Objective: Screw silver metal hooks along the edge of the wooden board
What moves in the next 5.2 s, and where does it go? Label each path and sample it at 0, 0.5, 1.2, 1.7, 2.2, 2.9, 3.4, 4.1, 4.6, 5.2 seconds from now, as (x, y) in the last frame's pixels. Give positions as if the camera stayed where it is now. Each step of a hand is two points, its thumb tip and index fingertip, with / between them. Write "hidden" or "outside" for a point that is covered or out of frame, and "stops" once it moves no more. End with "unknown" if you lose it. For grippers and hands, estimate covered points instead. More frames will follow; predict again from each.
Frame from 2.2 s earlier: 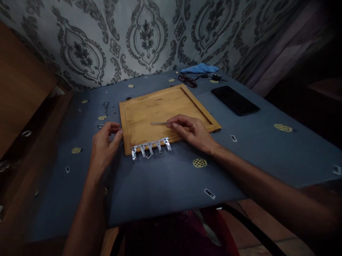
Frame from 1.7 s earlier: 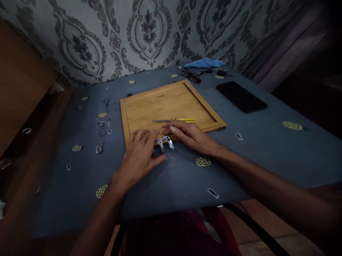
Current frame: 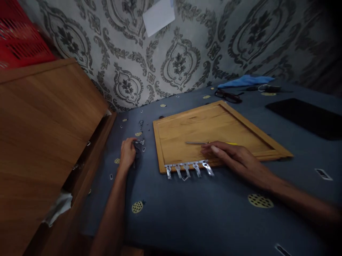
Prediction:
silver metal hook: (139, 142) (139, 140) (140, 140) (140, 140) (139, 136) (173, 163) (183, 173) (196, 195) (230, 191) (225, 162)
left hand: (131, 145)/(138, 140) (138, 139)/(137, 137) (145, 137)/(142, 133) (138, 142)/(135, 141) (138, 139)/(138, 141) (170, 168)/(172, 169) (192, 194)/(171, 164) (197, 206)/(191, 185) (227, 207)/(218, 179) (253, 247)/(256, 253)
right hand: (209, 148)/(199, 152) (209, 148)/(202, 152) (212, 147)/(202, 151) (215, 144)/(205, 150) (218, 143)/(208, 147) (178, 167)/(173, 169) (177, 178)/(185, 183) (198, 208)/(198, 214) (231, 204)/(235, 216) (222, 168)/(232, 180)

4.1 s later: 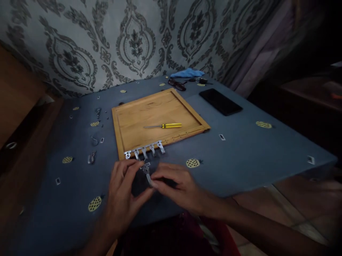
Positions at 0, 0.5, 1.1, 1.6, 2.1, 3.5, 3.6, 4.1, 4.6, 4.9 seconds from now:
silver metal hook: (147, 172) (172, 161) (171, 139) (169, 139) stops
left hand: (150, 181)/(146, 164) (172, 173)/(166, 153) (187, 196)/(189, 199) (187, 193)/(186, 197) (186, 192)/(186, 196) (186, 190)/(185, 195) stops
right hand: (150, 182)/(150, 187) (174, 171)/(176, 178) (169, 143)/(177, 152) (167, 142)/(176, 153) stops

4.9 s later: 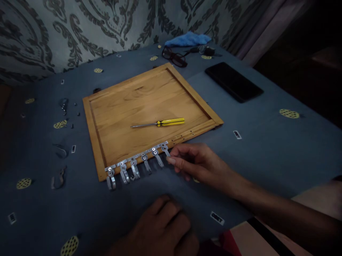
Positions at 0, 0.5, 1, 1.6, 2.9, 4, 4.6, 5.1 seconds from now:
left hand: (194, 225)/(193, 228) (192, 227)/(192, 229) (170, 192)/(173, 177) (164, 162)/(164, 128) (165, 159)/(166, 131) stops
right hand: (162, 159)/(176, 169) (163, 159)/(176, 169) (164, 158)/(173, 167) (168, 158)/(175, 168) (173, 152)/(171, 160) (187, 156)/(166, 150) (187, 155)/(167, 151) (188, 158)/(167, 152)

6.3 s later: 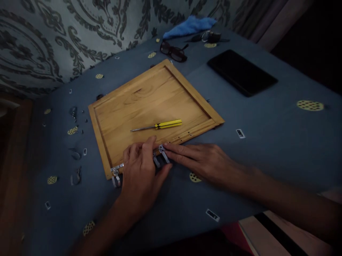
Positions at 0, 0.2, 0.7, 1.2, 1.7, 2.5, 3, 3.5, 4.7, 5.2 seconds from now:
silver metal hook: (164, 153) (163, 153) (164, 152) (163, 151) (163, 151) (162, 147) stops
small screw: hidden hidden hidden hidden hidden hidden hidden hidden (74, 138) (115, 148)
left hand: (162, 160)/(158, 137) (164, 159)/(158, 137) (164, 159)/(159, 139) (164, 160)/(158, 139) (140, 162)/(129, 141) (62, 145)/(55, 137) outside outside (73, 141)/(71, 134) (111, 157)/(113, 153)
right hand: (183, 158)/(164, 153) (184, 157)/(163, 153) (182, 158)/(163, 152) (184, 156)/(162, 153) (184, 152)/(162, 152) (180, 147)/(161, 148) stops

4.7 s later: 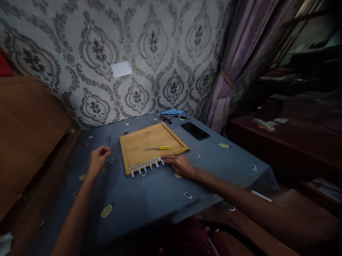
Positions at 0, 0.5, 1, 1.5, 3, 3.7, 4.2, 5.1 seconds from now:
small screw: (111, 149) (139, 152) (149, 149) (159, 155) (160, 159) stops
left hand: (112, 149)/(110, 147) (139, 153)/(139, 153) (152, 150)/(148, 149) (160, 154)/(159, 155) (160, 154)/(159, 153) (163, 166)/(160, 148) stops
right hand: (171, 163)/(160, 162) (171, 163)/(160, 162) (171, 164)/(160, 162) (173, 164)/(161, 162) (173, 165)/(161, 162) (172, 165)/(161, 162) (172, 164)/(160, 162) (166, 149)/(165, 149)

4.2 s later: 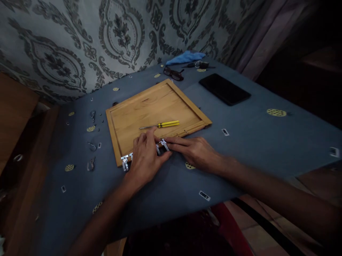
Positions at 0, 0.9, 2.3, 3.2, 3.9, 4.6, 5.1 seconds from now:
yellow-handled screwdriver: (160, 125) (161, 125) (172, 118) (171, 119) (169, 122) (172, 120) (169, 122)
left hand: (167, 150)/(159, 128) (167, 151)/(159, 131) (168, 151)/(160, 133) stops
right hand: (180, 148)/(163, 146) (172, 126)/(170, 124) (164, 116)/(168, 118) (164, 119)/(171, 121) (161, 123)/(167, 125) (163, 120)/(169, 122) (160, 125)/(167, 126)

